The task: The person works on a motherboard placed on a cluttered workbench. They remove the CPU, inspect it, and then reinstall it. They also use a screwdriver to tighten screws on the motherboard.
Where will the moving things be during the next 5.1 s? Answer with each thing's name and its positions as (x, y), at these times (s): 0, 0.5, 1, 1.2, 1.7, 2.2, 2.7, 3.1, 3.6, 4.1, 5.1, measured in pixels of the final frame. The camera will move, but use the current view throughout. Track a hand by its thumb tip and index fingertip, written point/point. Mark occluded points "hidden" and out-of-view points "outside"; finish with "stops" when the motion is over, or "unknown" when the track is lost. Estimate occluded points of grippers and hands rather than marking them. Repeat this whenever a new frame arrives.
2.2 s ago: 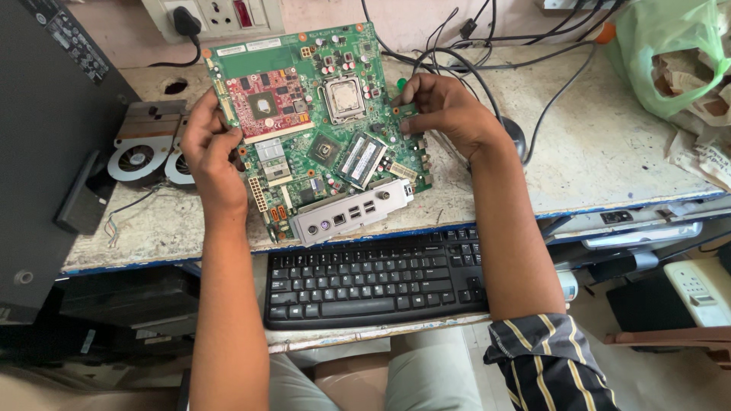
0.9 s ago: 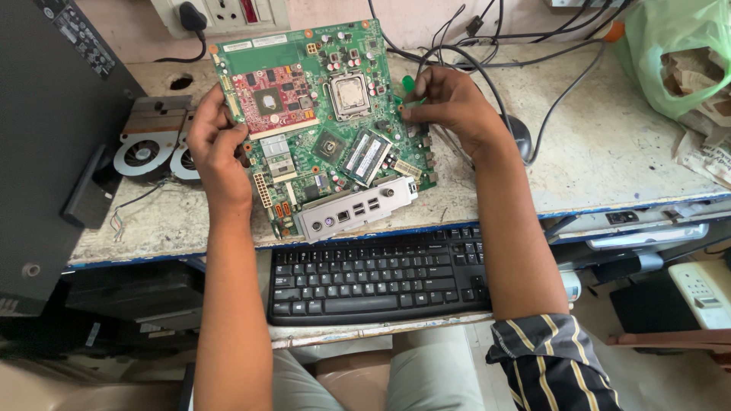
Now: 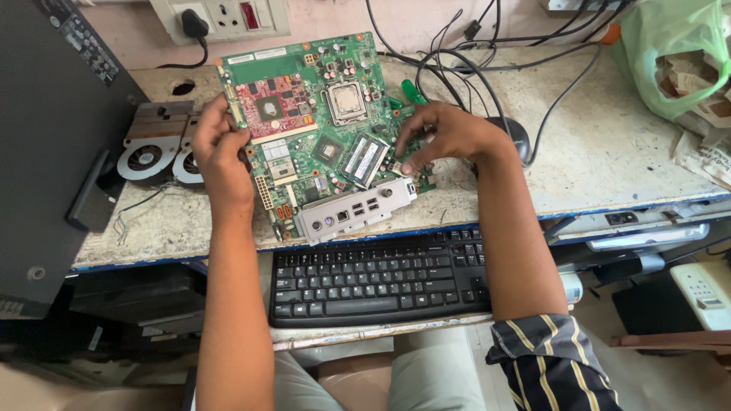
small barcode label: (404, 170) (404, 155) (398, 103) (393, 106) (424, 73) hidden hidden hidden hidden hidden hidden
left hand: (244, 133)/(241, 89) (243, 132)/(242, 88) (244, 133)/(240, 90) (244, 134)/(240, 90) (243, 134)/(241, 92) (242, 134)/(239, 91) (240, 133)/(227, 84) (241, 137)/(229, 84) (242, 138)/(226, 84) (241, 139)/(226, 85) (265, 141)/(260, 143)
right hand: (406, 176)/(399, 153) (409, 151)/(401, 140) (413, 99)/(419, 94) (407, 107)/(412, 99) (447, 66)/(473, 37) (388, 123)/(391, 117) (391, 125)/(395, 115) (395, 118)/(402, 115) (396, 116)/(405, 116) (397, 116)/(406, 116) (439, 70)/(426, 79)

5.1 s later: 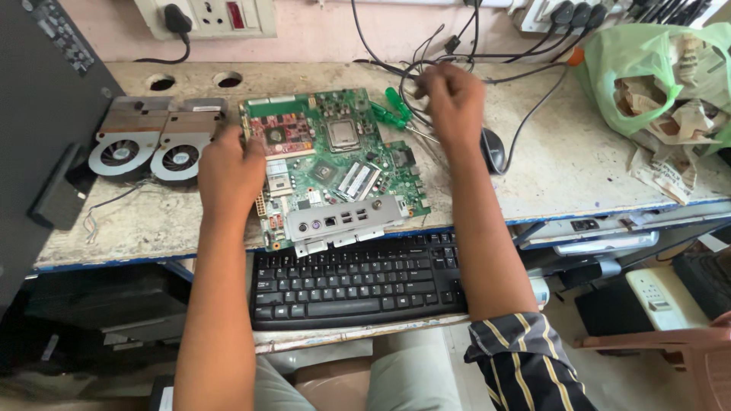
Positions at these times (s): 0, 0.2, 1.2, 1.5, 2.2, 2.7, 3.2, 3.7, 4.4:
green-handled screwdriver: (401, 123) (401, 123) (400, 75) (385, 79) (342, 65) (297, 57) (297, 70) (302, 68) (307, 63)
left hand: (256, 137)/(250, 138) (258, 148)/(245, 158) (256, 144)/(252, 150) (261, 149)/(243, 115) (266, 158)/(252, 129) stops
right hand: (429, 76)/(417, 83) (418, 97)/(419, 100) (399, 86)/(414, 59) (392, 88)/(428, 38) (351, 68)/(367, 9) (308, 60)/(306, 0) (308, 75)/(300, 9) (291, 57)/(305, 10) (294, 33)/(318, 14)

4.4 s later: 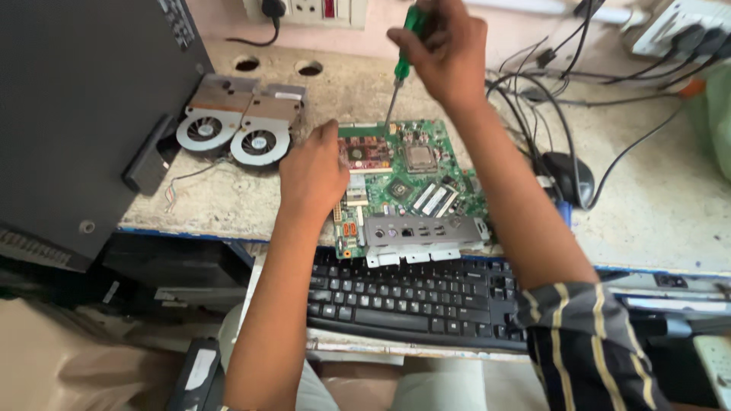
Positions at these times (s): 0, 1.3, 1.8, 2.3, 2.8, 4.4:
left hand: (335, 163)/(330, 125) (392, 109)/(396, 111) (396, 108)/(396, 110) (390, 107)/(394, 106) (391, 104)/(394, 107) (395, 106)/(401, 105)
right hand: (392, 35)/(422, 17) (404, 30)/(410, 5) outside/(414, 35) (389, 14)/(378, 8) outside/(415, 28) unknown

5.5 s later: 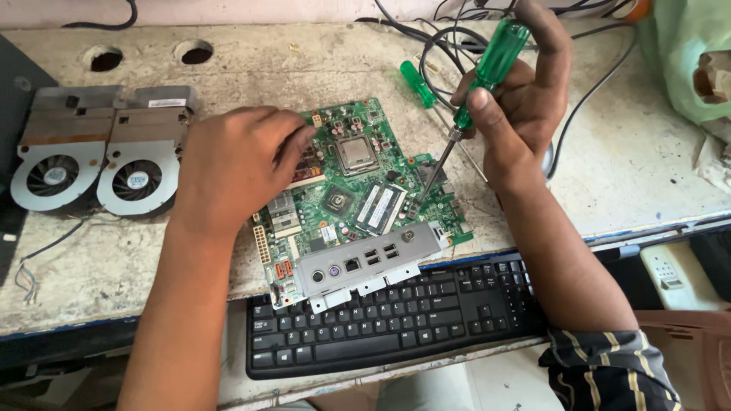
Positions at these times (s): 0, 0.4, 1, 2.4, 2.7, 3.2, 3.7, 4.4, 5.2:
green-handled screwdriver: (465, 116) (474, 109) (435, 125) (276, 111) (274, 112) (276, 114) (280, 109) (277, 99) (285, 154)
left hand: (308, 129)/(297, 131) (279, 115)/(273, 115) (267, 114)/(264, 117) (296, 186)/(300, 168) (295, 184)/(300, 166) (295, 184)/(298, 167) (290, 183)/(293, 169) (285, 177)/(296, 162) (301, 199)/(302, 179)
right hand: (473, 93)/(530, 16) (483, 89)/(546, 17) (447, 118)/(512, 49) (270, 124)/(254, 23) (268, 123)/(251, 23) (268, 125)/(249, 21) (258, 128)/(258, 14) (262, 103)/(266, 15) (316, 39)/(328, 118)

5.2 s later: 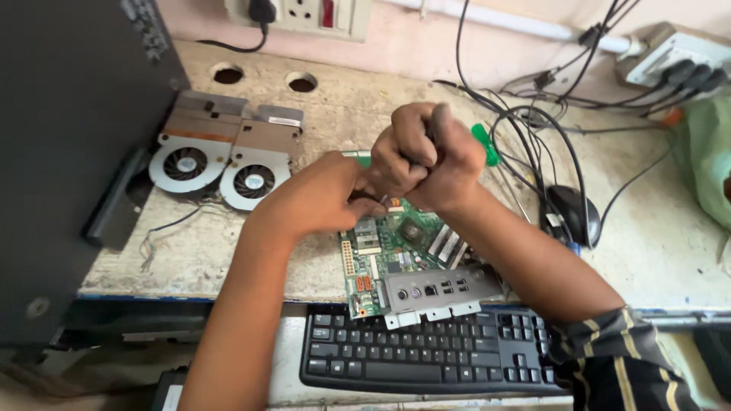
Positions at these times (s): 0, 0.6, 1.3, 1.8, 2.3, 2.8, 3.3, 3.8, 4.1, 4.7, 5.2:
green-handled screwdriver: (400, 177) (545, 114) (537, 117) (576, 286) (522, 389) (555, 376) (527, 337) (528, 271) (471, 253) (466, 253) (480, 228)
left hand: (373, 216)/(375, 201) (417, 341)/(412, 248) (428, 354)/(414, 303) (373, 352)/(386, 292) outside/(426, 353) (455, 365)/(429, 315) (389, 331)/(365, 296) (431, 277)/(427, 244) (436, 249)/(440, 236) (434, 248)/(440, 240) (430, 249)/(435, 238)
right hand: (449, 107)/(432, 157) (506, 94)/(532, 102) (502, 90)/(530, 108) (533, 291)/(555, 283) (476, 398)/(495, 337) (502, 363)/(518, 326) (500, 323)/(504, 310) (572, 224)/(583, 169) (524, 169)/(492, 171) (504, 173)/(472, 177) (489, 168)/(468, 176)

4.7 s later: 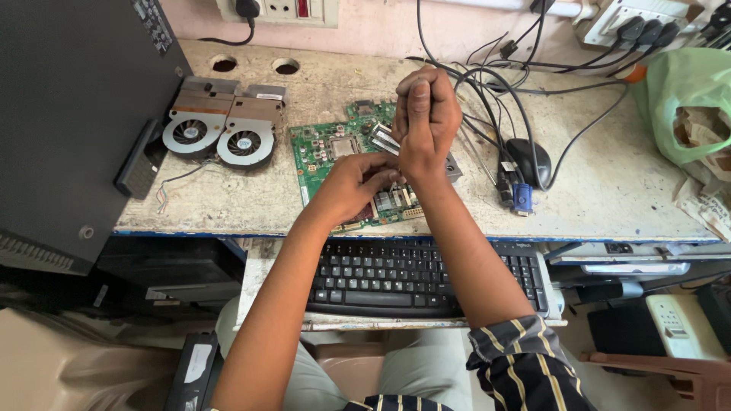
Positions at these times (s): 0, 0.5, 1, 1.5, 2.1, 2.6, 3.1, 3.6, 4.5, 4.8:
green-handled screwdriver: (404, 158) (410, 132) (403, 154) (417, 134) (416, 142) (412, 140) (409, 143) (414, 145) (403, 141) (406, 143)
left hand: (395, 175)/(401, 170) (393, 177)/(399, 171) (392, 179)/(400, 177) (399, 179)/(407, 174) (394, 176)/(401, 171) (398, 176)/(405, 177) (397, 166)/(408, 162) (407, 164)/(404, 153) (404, 168)/(399, 161) (399, 167)/(398, 159)
right hand: (423, 84)/(405, 94) (406, 76)/(398, 91) (442, 75)/(420, 111) (399, 100)/(412, 75) (416, 104)/(422, 86) (418, 106)/(425, 86) (427, 106)/(411, 87) (427, 97)/(423, 86) (403, 121)/(410, 93) (407, 115)/(422, 86)

